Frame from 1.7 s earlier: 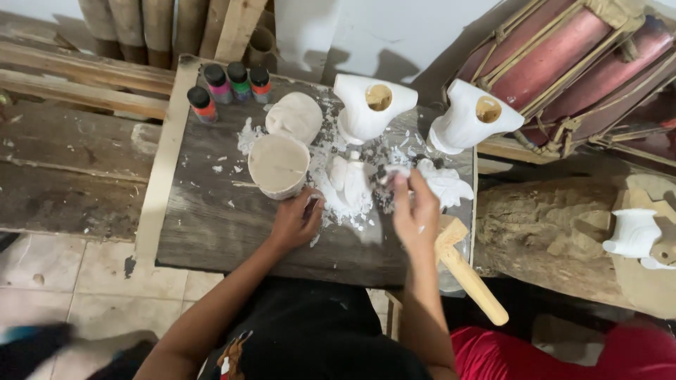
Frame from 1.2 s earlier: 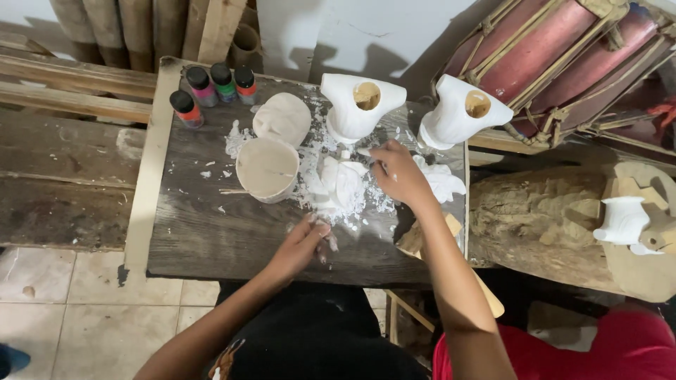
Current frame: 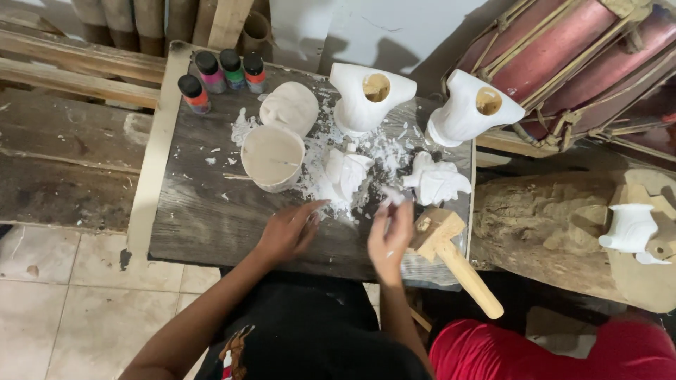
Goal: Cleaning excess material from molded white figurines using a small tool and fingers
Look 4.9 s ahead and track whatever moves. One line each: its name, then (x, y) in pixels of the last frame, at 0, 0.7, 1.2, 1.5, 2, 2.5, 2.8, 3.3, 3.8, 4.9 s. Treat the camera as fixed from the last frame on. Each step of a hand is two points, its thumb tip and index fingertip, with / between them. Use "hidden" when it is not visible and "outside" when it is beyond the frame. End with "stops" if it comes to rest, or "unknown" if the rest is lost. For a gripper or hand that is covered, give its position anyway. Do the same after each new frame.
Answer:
small white carved figurine head: (346, 173) (346, 173) (346, 173) (345, 174) (347, 177) (354, 178) (358, 176) (378, 158) (391, 145) (396, 137)
left hand: (317, 220)/(325, 201) (329, 217)/(340, 200) (325, 215)/(334, 224) (327, 211)/(337, 217) (330, 210)/(346, 215) (336, 212)/(352, 219) (337, 211)/(355, 215) (355, 186)/(364, 208) (376, 169)/(384, 189) (393, 170)/(399, 190)
right hand: (384, 206)/(381, 199) (375, 219)/(374, 217) (378, 162)/(372, 154) (377, 156)/(366, 148) (379, 158)/(366, 149) (389, 166)/(378, 157) (397, 165)/(384, 157) (416, 151)/(407, 138) (420, 131)/(413, 118) (407, 124)/(405, 110)

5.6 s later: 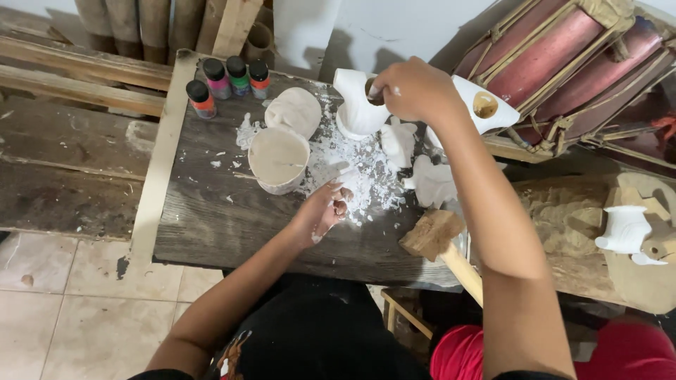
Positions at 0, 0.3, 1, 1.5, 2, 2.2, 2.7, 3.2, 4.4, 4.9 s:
white torso figurine with neck hole: (362, 106) (361, 105) (361, 106) (364, 106) (367, 108) (370, 105) (374, 111) (374, 140) (361, 159) (360, 151)
left hand: (340, 184)/(349, 188) (337, 187)/(344, 185) (339, 189)/(345, 176) (337, 191)/(346, 184) (336, 191)/(343, 184) (332, 190)/(342, 185) (338, 189)/(344, 187) (330, 193)/(345, 189) (333, 193)/(339, 199) (339, 194)/(338, 199)
right hand: (397, 85)/(372, 99) (391, 88)/(369, 92) (390, 94)/(390, 94) (397, 97)/(370, 101) (394, 101)/(395, 112) (406, 92)/(406, 94) (406, 91)/(408, 99) (393, 120)/(407, 121) (389, 141)/(385, 158) (356, 168)/(359, 170)

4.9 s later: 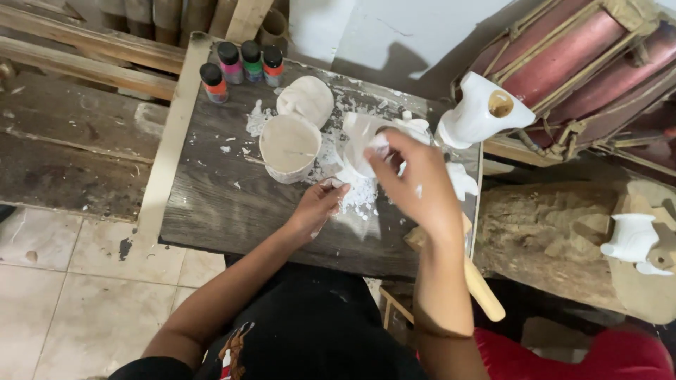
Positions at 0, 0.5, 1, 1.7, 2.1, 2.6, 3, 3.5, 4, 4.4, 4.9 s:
thin paint-covered brush tool: (302, 154) (302, 154) (302, 154) (304, 159) (292, 144) (305, 146) (390, 171) (408, 189) (402, 195) (392, 196) (407, 197)
left hand: (347, 185)/(346, 189) (339, 193)/(337, 193) (323, 203)/(324, 205) (307, 219)/(308, 219) (304, 218)/(309, 224) (299, 228)/(303, 226) (304, 223)/(306, 230) (304, 218)/(309, 228) (304, 219)/(309, 228) (303, 219)/(308, 228) (302, 224)/(308, 230)
right hand: (369, 157)/(372, 159) (314, 180)/(325, 178) (309, 169)/(317, 170) (306, 162)/(316, 166) (292, 153)/(294, 148) (309, 153)/(314, 147) (411, 176)/(403, 181) (458, 212)/(452, 211) (449, 218)/(441, 219) (428, 220)/(422, 223) (448, 226)/(440, 227)

